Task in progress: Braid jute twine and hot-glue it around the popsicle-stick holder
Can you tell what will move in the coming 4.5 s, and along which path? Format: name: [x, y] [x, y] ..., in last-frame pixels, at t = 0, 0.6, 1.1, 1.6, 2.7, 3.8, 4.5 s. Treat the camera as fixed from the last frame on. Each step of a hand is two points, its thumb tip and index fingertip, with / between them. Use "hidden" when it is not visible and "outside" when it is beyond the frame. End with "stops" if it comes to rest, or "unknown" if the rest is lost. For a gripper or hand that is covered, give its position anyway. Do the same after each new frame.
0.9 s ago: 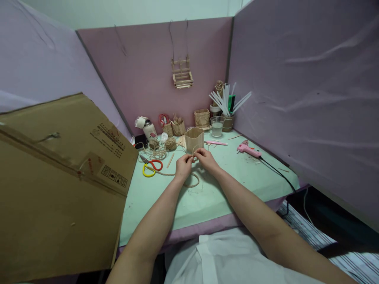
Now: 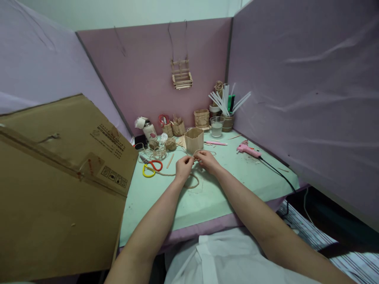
left hand: [193, 157]/[195, 162] [190, 158]/[190, 159] [192, 157]/[191, 158] [193, 155]/[192, 156] [190, 157]/[188, 160] [194, 160]/[194, 159] [203, 162]/[203, 166]
right hand: [195, 155]/[194, 157] [192, 156]/[193, 159] [192, 156]/[193, 160] [194, 155]/[194, 155] [191, 158]/[191, 160] [191, 155]/[194, 158] [202, 148]/[205, 152]

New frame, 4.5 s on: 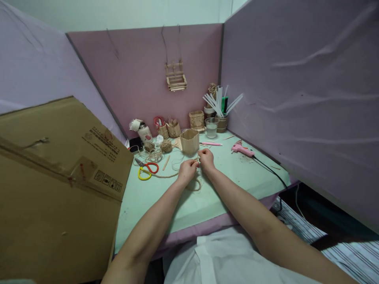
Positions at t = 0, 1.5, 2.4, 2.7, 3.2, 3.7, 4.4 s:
left hand: [199, 163]/[199, 167] [194, 158]/[193, 159] [188, 156]/[188, 157] [189, 157]/[189, 158] [188, 156]/[188, 157] [189, 157]/[189, 158] [192, 159]/[192, 160]
right hand: [198, 148]/[201, 153] [191, 153]/[191, 156] [191, 153]/[192, 157] [189, 155]/[191, 157] [192, 155]/[189, 153] [190, 156]/[189, 158] [191, 155]/[192, 158]

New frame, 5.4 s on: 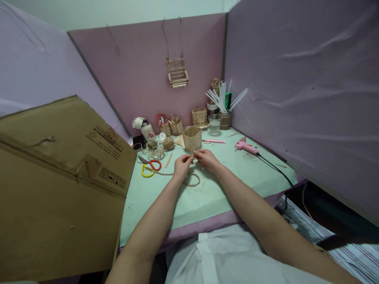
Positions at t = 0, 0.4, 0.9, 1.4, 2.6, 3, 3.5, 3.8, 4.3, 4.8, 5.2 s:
left hand: [194, 157]/[194, 158] [194, 156]/[195, 159] [189, 158]/[191, 160] [191, 157]/[192, 159] [192, 154]/[191, 155] [191, 153]/[190, 154] [189, 153]/[188, 156] [191, 153]/[189, 154] [193, 157]/[194, 160] [200, 161]/[200, 164] [196, 156]/[196, 157]
right hand: [192, 151]/[195, 156] [191, 152]/[194, 156] [190, 156]/[192, 157] [192, 155]/[193, 157] [191, 153]/[193, 157] [193, 154]/[191, 155] [191, 155]/[191, 156] [191, 153]/[191, 155] [192, 153]/[193, 155] [198, 148]/[203, 152] [200, 143]/[201, 148]

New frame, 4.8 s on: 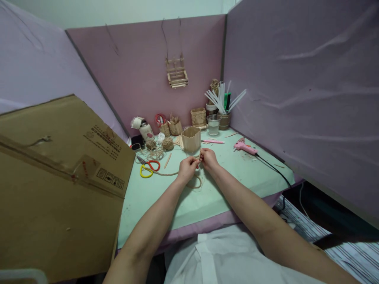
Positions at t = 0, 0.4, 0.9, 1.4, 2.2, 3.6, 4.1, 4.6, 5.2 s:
jute twine strands: [200, 181] [198, 179] [198, 179] [199, 179] [198, 179] [183, 168] [185, 185] [179, 178] [180, 166]
left hand: [199, 161]/[199, 164] [195, 156]/[195, 157] [194, 158]/[196, 159] [195, 157]/[196, 159] [192, 158]/[195, 160] [155, 154]/[154, 154] [174, 176]/[175, 177] [169, 169]/[168, 167] [169, 148]/[165, 146]
right hand: [197, 148]/[203, 153] [199, 143]/[201, 148] [190, 152]/[192, 154] [198, 147]/[201, 150] [190, 154]/[192, 157] [217, 133]/[216, 136] [179, 157]/[179, 156] [164, 167]/[165, 167] [181, 157]/[183, 159]

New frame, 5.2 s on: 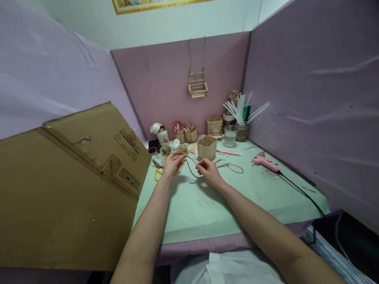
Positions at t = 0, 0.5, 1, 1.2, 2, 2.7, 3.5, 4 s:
jute twine strands: [195, 175] [195, 176] [199, 175] [200, 175] [202, 179] stops
left hand: [185, 155]/[181, 153] [186, 159]/[185, 158] [197, 163]/[191, 163] [198, 164]/[194, 163] stops

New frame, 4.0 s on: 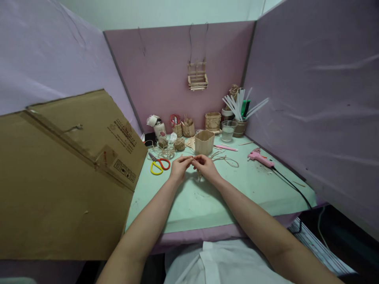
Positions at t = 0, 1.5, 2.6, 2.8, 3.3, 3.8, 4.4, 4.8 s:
jute twine strands: [199, 174] [185, 148] [192, 171] [170, 183] [172, 183] [174, 182] stops
left hand: [194, 158]/[193, 157] [147, 147]/[145, 147] [181, 158]/[177, 152] [206, 152]/[208, 155] [204, 156]/[205, 162] [204, 154]/[206, 158] [205, 153]/[206, 157] [205, 154]/[205, 160]
right hand: [192, 160]/[191, 160] [216, 147]/[217, 152] [209, 154]/[212, 158] [208, 156]/[211, 160] [209, 165]/[207, 154] [211, 156]/[211, 148] [208, 156]/[208, 157] [212, 155]/[210, 151]

